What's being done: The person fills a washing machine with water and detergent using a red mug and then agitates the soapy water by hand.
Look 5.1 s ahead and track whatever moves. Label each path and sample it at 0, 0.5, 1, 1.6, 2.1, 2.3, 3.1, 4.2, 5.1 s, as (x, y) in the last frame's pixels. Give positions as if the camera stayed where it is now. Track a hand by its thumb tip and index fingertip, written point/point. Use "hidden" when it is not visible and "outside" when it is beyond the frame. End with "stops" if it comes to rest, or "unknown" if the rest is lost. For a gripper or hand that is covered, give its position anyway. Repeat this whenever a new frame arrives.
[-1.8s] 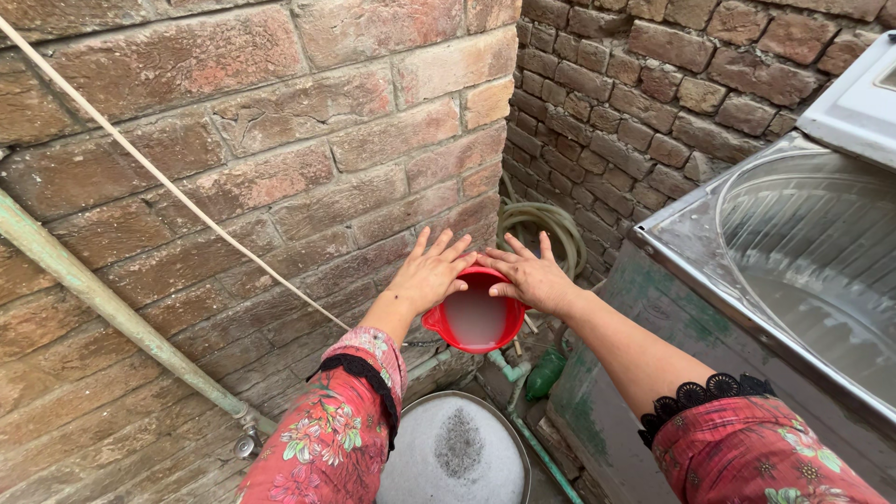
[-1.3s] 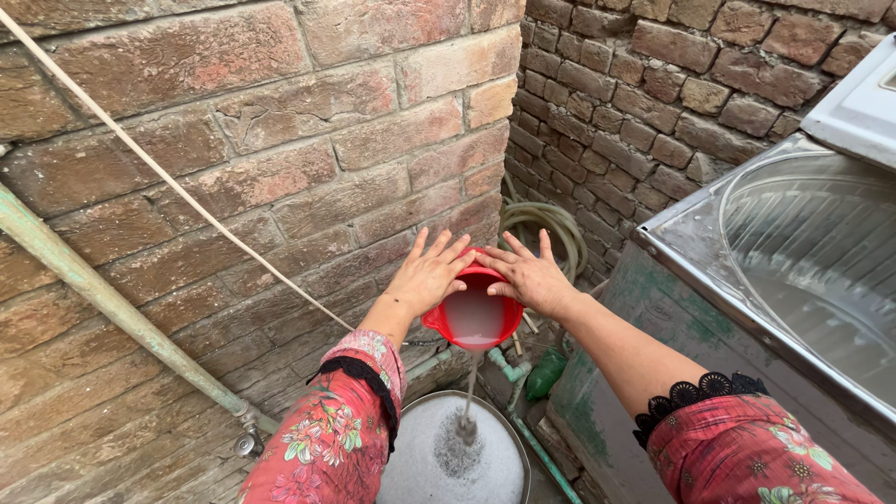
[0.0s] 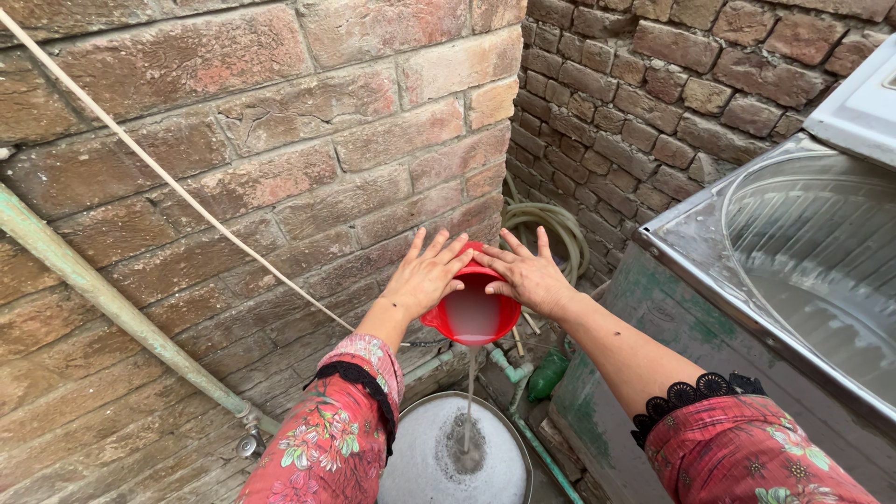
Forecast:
red plastic mug: (473, 300) (473, 297) (473, 295) (473, 292) (474, 289) (473, 288) (471, 285) (472, 271) (472, 268)

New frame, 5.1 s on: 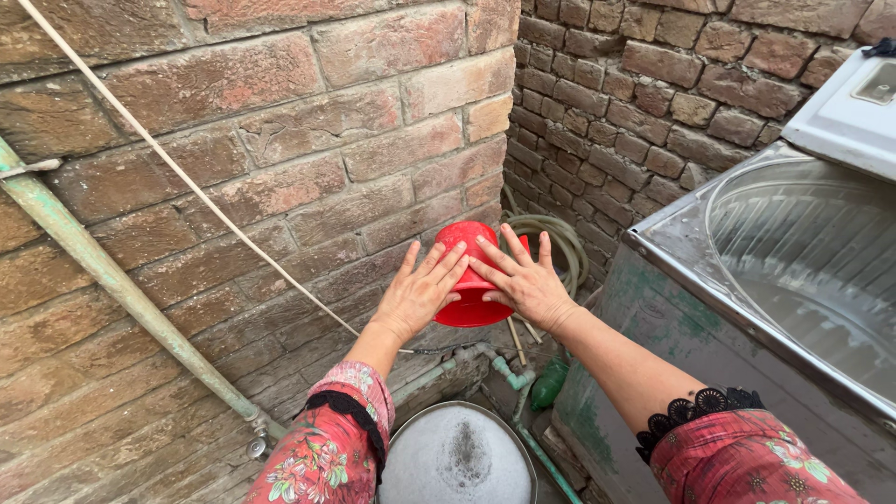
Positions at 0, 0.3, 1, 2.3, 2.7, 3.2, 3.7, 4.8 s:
red plastic mug: (472, 274) (474, 267) (535, 226) (877, 228) outside (888, 255) (853, 272) (788, 323)
left hand: (457, 297)/(465, 255) (458, 291)/(468, 249) (513, 242)/(535, 194) (862, 229)/outside (880, 237)/outside (880, 243)/outside (850, 256)/(873, 232) (781, 309)/(803, 300)
right hand: (487, 298)/(472, 259) (491, 291)/(475, 251) (553, 246)/(540, 198) outside outside outside (879, 270)/(878, 241) (809, 324)/(817, 308)

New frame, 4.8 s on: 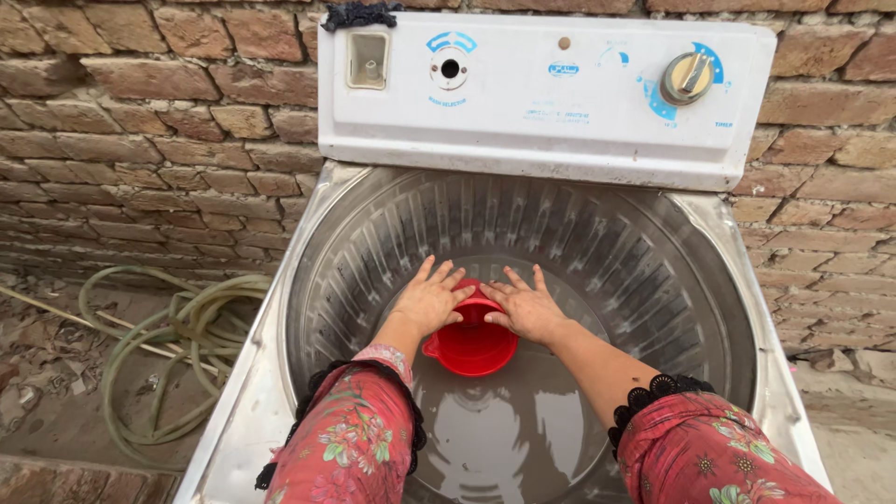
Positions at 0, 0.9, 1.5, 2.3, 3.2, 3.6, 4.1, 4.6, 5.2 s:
red plastic mug: (473, 329) (467, 314) stops

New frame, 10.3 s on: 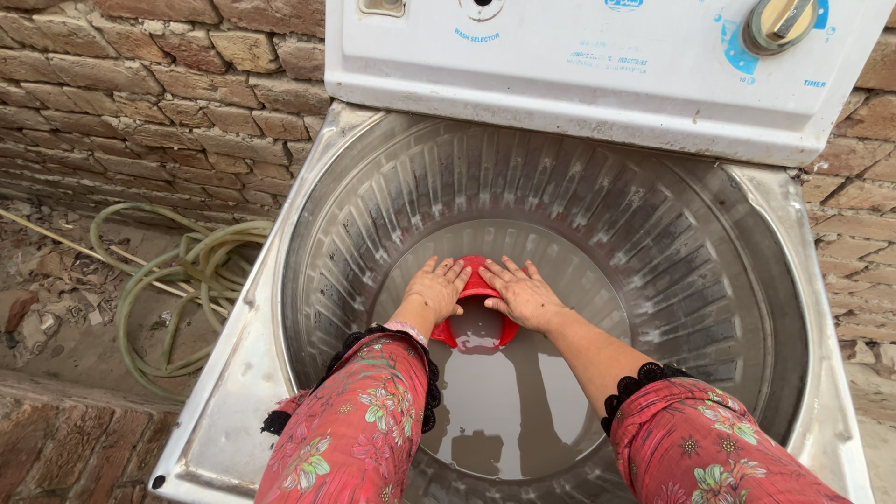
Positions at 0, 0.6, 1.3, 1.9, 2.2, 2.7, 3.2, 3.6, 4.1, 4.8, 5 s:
red plastic mug: (476, 300) (476, 300) (476, 300) (475, 311) (474, 311) (467, 299) (469, 272) (471, 267) (448, 259) (379, 265) (330, 273)
left hand: (460, 313)/(467, 267) (459, 314)/(468, 267) (458, 313)/(466, 267) (456, 313)/(471, 271) (455, 310)/(471, 270) (446, 285)/(459, 249) (445, 254)/(453, 212) (442, 242)/(447, 193) (409, 237)/(410, 180) (311, 238)/(314, 158) (234, 251)/(237, 156)

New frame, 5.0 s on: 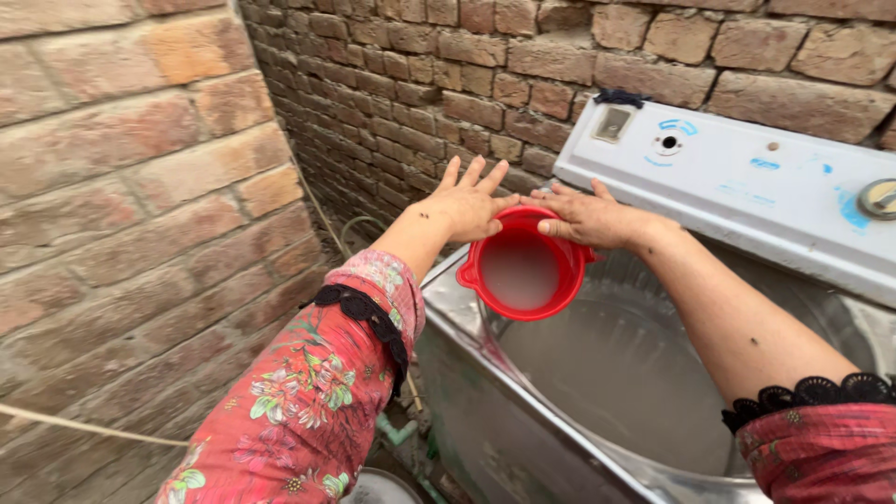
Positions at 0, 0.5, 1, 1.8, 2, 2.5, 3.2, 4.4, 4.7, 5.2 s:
red plastic mug: (524, 263) (408, 266) (315, 346) (248, 411) (246, 414) (245, 413) (256, 411) (255, 412) (250, 417) (246, 419)
left hand: (497, 227)/(516, 195) (373, 231)/(393, 197) (279, 320)/(299, 285) (223, 394)/(237, 357) (221, 396)/(234, 358) (220, 396)/(233, 359) (228, 400)/(235, 359) (225, 398)/(231, 359) (218, 407)/(224, 366) (216, 408)/(223, 368)
right hand: (541, 228)/(525, 200) (418, 229)/(409, 202) (322, 314)/(316, 287) (254, 393)/(250, 357) (255, 393)/(248, 357) (253, 394)/(246, 357) (262, 391)/(248, 357) (263, 389)/(245, 356) (259, 395)/(240, 362) (254, 398)/(236, 365)

